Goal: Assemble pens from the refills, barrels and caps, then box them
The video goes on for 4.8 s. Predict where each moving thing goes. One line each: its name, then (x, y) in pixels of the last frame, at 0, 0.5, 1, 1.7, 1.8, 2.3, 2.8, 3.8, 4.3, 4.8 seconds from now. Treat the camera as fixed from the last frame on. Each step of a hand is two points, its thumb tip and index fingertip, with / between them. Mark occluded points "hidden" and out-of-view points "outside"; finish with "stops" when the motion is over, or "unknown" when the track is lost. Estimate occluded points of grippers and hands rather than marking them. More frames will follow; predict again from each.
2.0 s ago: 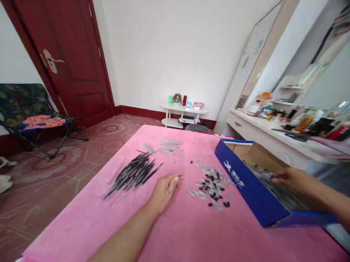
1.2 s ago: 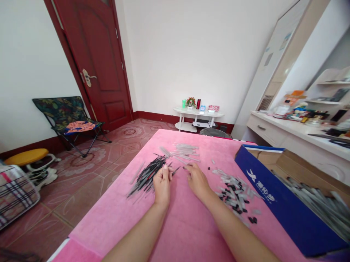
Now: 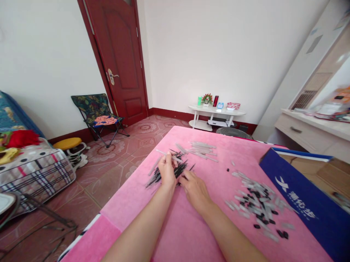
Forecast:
translucent pen barrel: (167, 155) (168, 156) (180, 162) (191, 166) (192, 164) (192, 164) (194, 167) stops
black ink refill: hidden (188, 179) (219, 160) (208, 163) (201, 163) hidden hidden hidden hidden hidden
clear pen cap: hidden hidden hidden hidden hidden hidden hidden (218, 170) (215, 193) (215, 193)
left hand: (170, 153)/(175, 155) (169, 153)/(175, 155) (182, 159)/(183, 159) (194, 163)/(195, 163) (191, 162)/(192, 161) (189, 162)/(191, 162) (193, 167)/(194, 167) (196, 168)/(196, 168) stops
right hand: (182, 183)/(178, 183) (195, 183)/(190, 186) (229, 160)/(230, 156) (214, 164)/(213, 161) (210, 166)/(211, 160) (206, 186)/(196, 178) (248, 202)/(238, 196) (218, 172)/(220, 169) (252, 188)/(248, 185) (256, 193)/(253, 192)

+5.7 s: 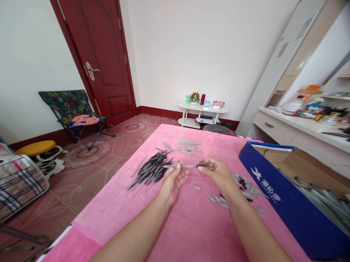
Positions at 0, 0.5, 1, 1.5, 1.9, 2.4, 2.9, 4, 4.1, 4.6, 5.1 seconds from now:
translucent pen barrel: (179, 166) (179, 167) (180, 167) (180, 167) (180, 167) (180, 167) (179, 171) (197, 173) (196, 174) (195, 178) (198, 182)
clear pen cap: (197, 188) (197, 188) (197, 188) (197, 188) (197, 188) (197, 188) (197, 188) (210, 169) (207, 170) (206, 175) (211, 179)
small black end cap: (198, 167) (197, 166) (196, 168) (196, 168) (195, 168) (194, 169) (180, 184) hidden hidden hidden hidden
left hand: (180, 166)/(181, 165) (182, 168)/(182, 165) (183, 168)/(183, 165) (182, 168)/(182, 165) (183, 168)/(182, 165) (182, 168)/(182, 166) (179, 165)/(184, 161) (192, 174)/(192, 173) (192, 175)/(193, 176) (194, 179)/(196, 180) (197, 185)/(199, 184)
right hand: (199, 168)/(200, 166) (198, 167)/(199, 166) (196, 166)/(197, 171) (198, 164)/(199, 176) (197, 166)/(197, 174) (195, 168)/(198, 177) (203, 184)/(201, 180) (209, 171)/(206, 170) (207, 171)/(204, 173) (208, 176)/(209, 179) (209, 180)/(209, 183)

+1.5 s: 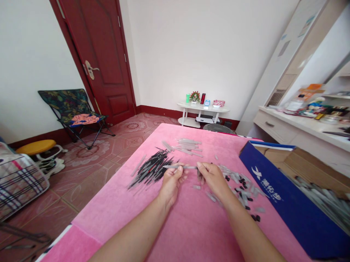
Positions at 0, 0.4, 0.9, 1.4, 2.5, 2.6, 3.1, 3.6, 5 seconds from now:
translucent pen barrel: (180, 167) (180, 166) (180, 167) (180, 170) (197, 173) (196, 173) (195, 177) (198, 182) hidden
clear pen cap: (197, 187) (197, 187) (197, 187) (197, 187) (211, 169) (208, 170) (207, 174) (211, 179) hidden
small black end cap: (197, 167) (196, 167) (195, 169) (181, 184) hidden hidden hidden hidden hidden
left hand: (182, 167)/(182, 165) (183, 167)/(183, 164) (182, 167)/(182, 165) (180, 164)/(184, 160) (192, 173)/(193, 173) (193, 175)/(193, 175) (195, 179)/(197, 180) (198, 184)/(200, 184) (188, 169)/(192, 178)
right hand: (199, 164)/(199, 175) (197, 166)/(198, 174) (196, 167)/(199, 176) (204, 184)/(201, 180) (209, 171)/(207, 170) (207, 171)/(205, 172) (209, 175)/(210, 179) (210, 179)/(210, 182) unknown

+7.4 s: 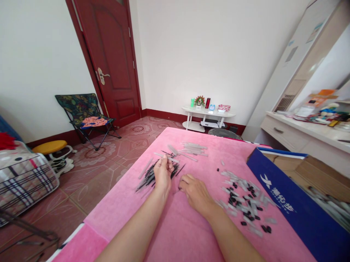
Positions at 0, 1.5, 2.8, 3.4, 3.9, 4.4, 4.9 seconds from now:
translucent pen barrel: (167, 159) (187, 168) (187, 170) stops
small black end cap: (218, 170) (218, 170) (218, 170) (217, 171) (217, 176) (211, 171) (207, 172)
left hand: (167, 156)/(169, 159) (186, 169)/(187, 168) (188, 170)/(188, 170) (189, 170)/(189, 171) stops
right hand: (184, 187)/(182, 190) (228, 193)/(226, 193) (222, 181)/(219, 177) (221, 176)/(216, 173) (220, 178)/(217, 177) (211, 174)/(213, 171) (208, 175)/(208, 172)

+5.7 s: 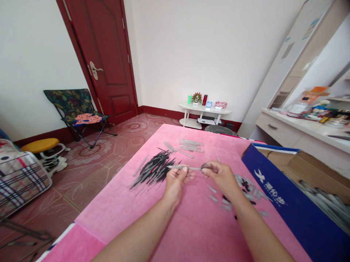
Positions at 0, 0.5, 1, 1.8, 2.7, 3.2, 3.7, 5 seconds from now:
translucent pen barrel: (184, 168) (184, 168) (183, 168) (184, 168) (182, 168) (187, 174) (198, 171) (200, 182)
small black end cap: (202, 169) (201, 169) (200, 169) (201, 171) (197, 172) (189, 190) hidden hidden
clear pen cap: hidden hidden hidden hidden (212, 180) (212, 170) (214, 167) (209, 181)
left hand: (187, 168)/(188, 167) (186, 168)/(186, 166) (185, 168)/(185, 167) (186, 168)/(186, 167) (183, 166)/(184, 168) (187, 168)/(192, 171) (194, 172)/(197, 176) (201, 184)/(203, 186)
right hand: (203, 170)/(202, 170) (203, 165)/(202, 178) (202, 166)/(201, 175) (202, 166)/(203, 177) (208, 180)/(210, 180) (210, 171)/(209, 171) (214, 167)/(212, 165) (207, 183)/(206, 187)

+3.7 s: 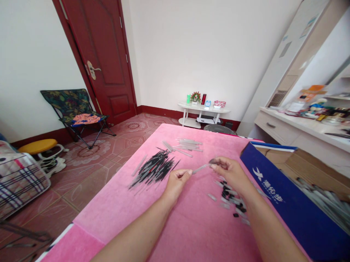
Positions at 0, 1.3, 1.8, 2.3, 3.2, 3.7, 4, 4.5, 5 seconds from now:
translucent pen barrel: (197, 170) (199, 181) hidden hidden hidden hidden hidden hidden hidden
clear pen cap: (213, 166) (208, 180) hidden hidden hidden hidden hidden hidden hidden
translucent pen barrel: hidden hidden hidden hidden (170, 163) (152, 156) (152, 157) (172, 162) (175, 164)
black ink refill: hidden hidden hidden hidden hidden hidden (175, 174) (204, 155) (192, 160)
left hand: (193, 171)/(196, 175) (200, 183)/(201, 184) (195, 175)/(197, 181) (190, 172)/(192, 179) (178, 163)/(179, 159) (156, 154)/(159, 155) (158, 153)/(161, 156) (173, 159)/(175, 161) (177, 161)/(179, 163)
right hand: (212, 166)/(210, 164) (206, 182)/(204, 186) unknown

